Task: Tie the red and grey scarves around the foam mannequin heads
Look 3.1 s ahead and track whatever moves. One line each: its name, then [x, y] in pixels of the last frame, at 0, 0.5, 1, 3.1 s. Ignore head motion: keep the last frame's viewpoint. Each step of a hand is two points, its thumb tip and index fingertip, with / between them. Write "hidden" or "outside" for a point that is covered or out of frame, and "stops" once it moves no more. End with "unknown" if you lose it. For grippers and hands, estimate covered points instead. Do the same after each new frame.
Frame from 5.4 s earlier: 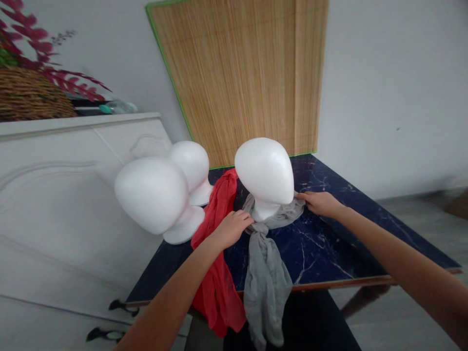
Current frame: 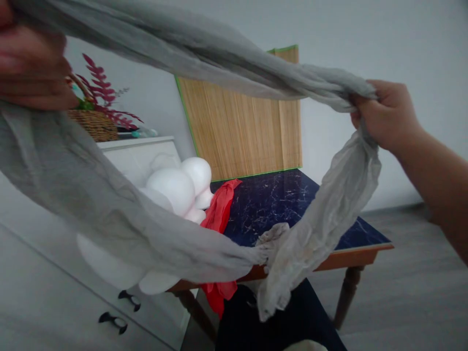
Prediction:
grey scarf: [212, 57] [211, 162] [245, 197] [209, 235]
right hand: [348, 96]/[351, 118] [268, 198]/[259, 191] [269, 179]/[187, 188] [294, 255]/[290, 238]

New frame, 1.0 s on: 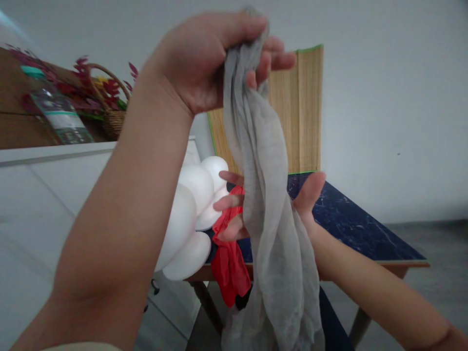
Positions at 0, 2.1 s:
grey scarf: [271, 195] [226, 231]
left hand: [247, 36]/[277, 57] [273, 258]/[271, 243]
right hand: [305, 176]/[224, 181] [310, 260]/[306, 242]

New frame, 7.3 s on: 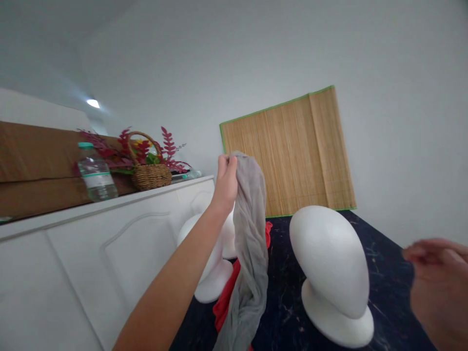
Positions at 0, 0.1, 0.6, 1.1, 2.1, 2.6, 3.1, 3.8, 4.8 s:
grey scarf: [250, 249] [255, 249] [312, 327] [364, 341] [354, 337] [418, 340] outside [329, 273] [335, 190]
left hand: [235, 157]/[238, 161] [248, 151]/[251, 156] [237, 181]/[214, 156] [244, 260]/[243, 271] [294, 242]/[279, 204] [280, 290]/[278, 260] outside [312, 126]/[340, 98] unknown

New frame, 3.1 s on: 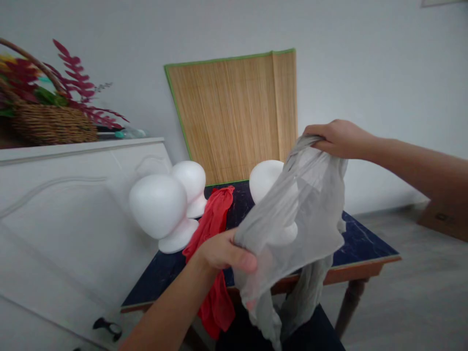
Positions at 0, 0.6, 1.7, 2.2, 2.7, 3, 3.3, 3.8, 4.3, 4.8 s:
grey scarf: [300, 224] [269, 181] [284, 150] [308, 210] [300, 245] [279, 267] [275, 266] [277, 266] [277, 260] [274, 257]
left hand: [255, 249]/[264, 260] [264, 54]/[288, 39] unknown
right hand: [311, 145]/[305, 146] [286, 148]/[228, 180] [318, 157]/[316, 157] [319, 210]/[320, 211] [287, 233]/[286, 235] [278, 235]/[277, 230] [279, 238]/[278, 235] [269, 236]/[276, 243] [288, 230]/[289, 230] [291, 235]/[293, 230]

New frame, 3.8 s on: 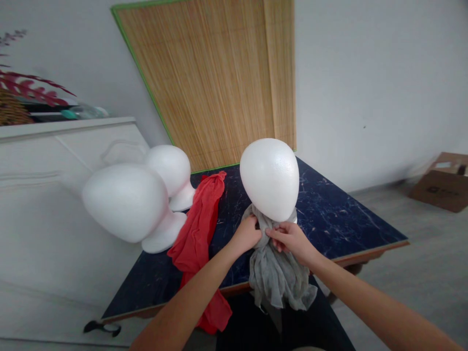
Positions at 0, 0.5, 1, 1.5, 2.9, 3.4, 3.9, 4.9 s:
grey scarf: [275, 263] [275, 257] [271, 253] [265, 253] [270, 267] [275, 243] [271, 249] hidden
left hand: [267, 231]/[270, 224] [263, 227]/[266, 223] [252, 229]/[253, 221] [246, 247]/[250, 243] unknown
right hand: [265, 232]/[273, 238] [287, 223]/[289, 223] [290, 228]/[293, 221] [290, 224]/[288, 218] [279, 232]/[265, 210] [286, 239]/[284, 212] [286, 217]/[286, 213] unknown

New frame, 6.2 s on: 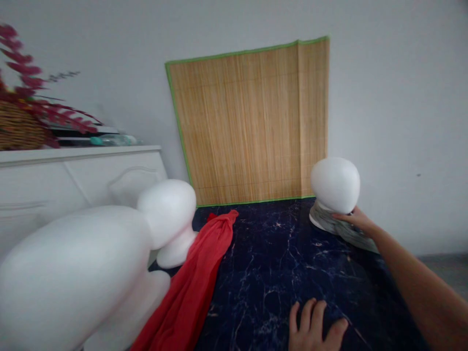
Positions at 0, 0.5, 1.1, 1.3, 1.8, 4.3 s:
white foam mannequin head: [77, 283] [77, 283] [77, 283] [82, 293] outside [301, 261]
red scarf: [192, 285] [192, 285] [192, 285] [192, 285] [192, 285] [186, 296]
left hand: [334, 333]/[345, 319] outside/[355, 326] outside [123, 322]/[108, 300] [74, 343]/[54, 322] [197, 185]/[215, 177]
right hand: [333, 212]/[338, 200] [364, 325]/[353, 289] [348, 323]/[339, 293] [349, 327]/[342, 288] [347, 336]/[341, 294] [340, 285]/[333, 270]

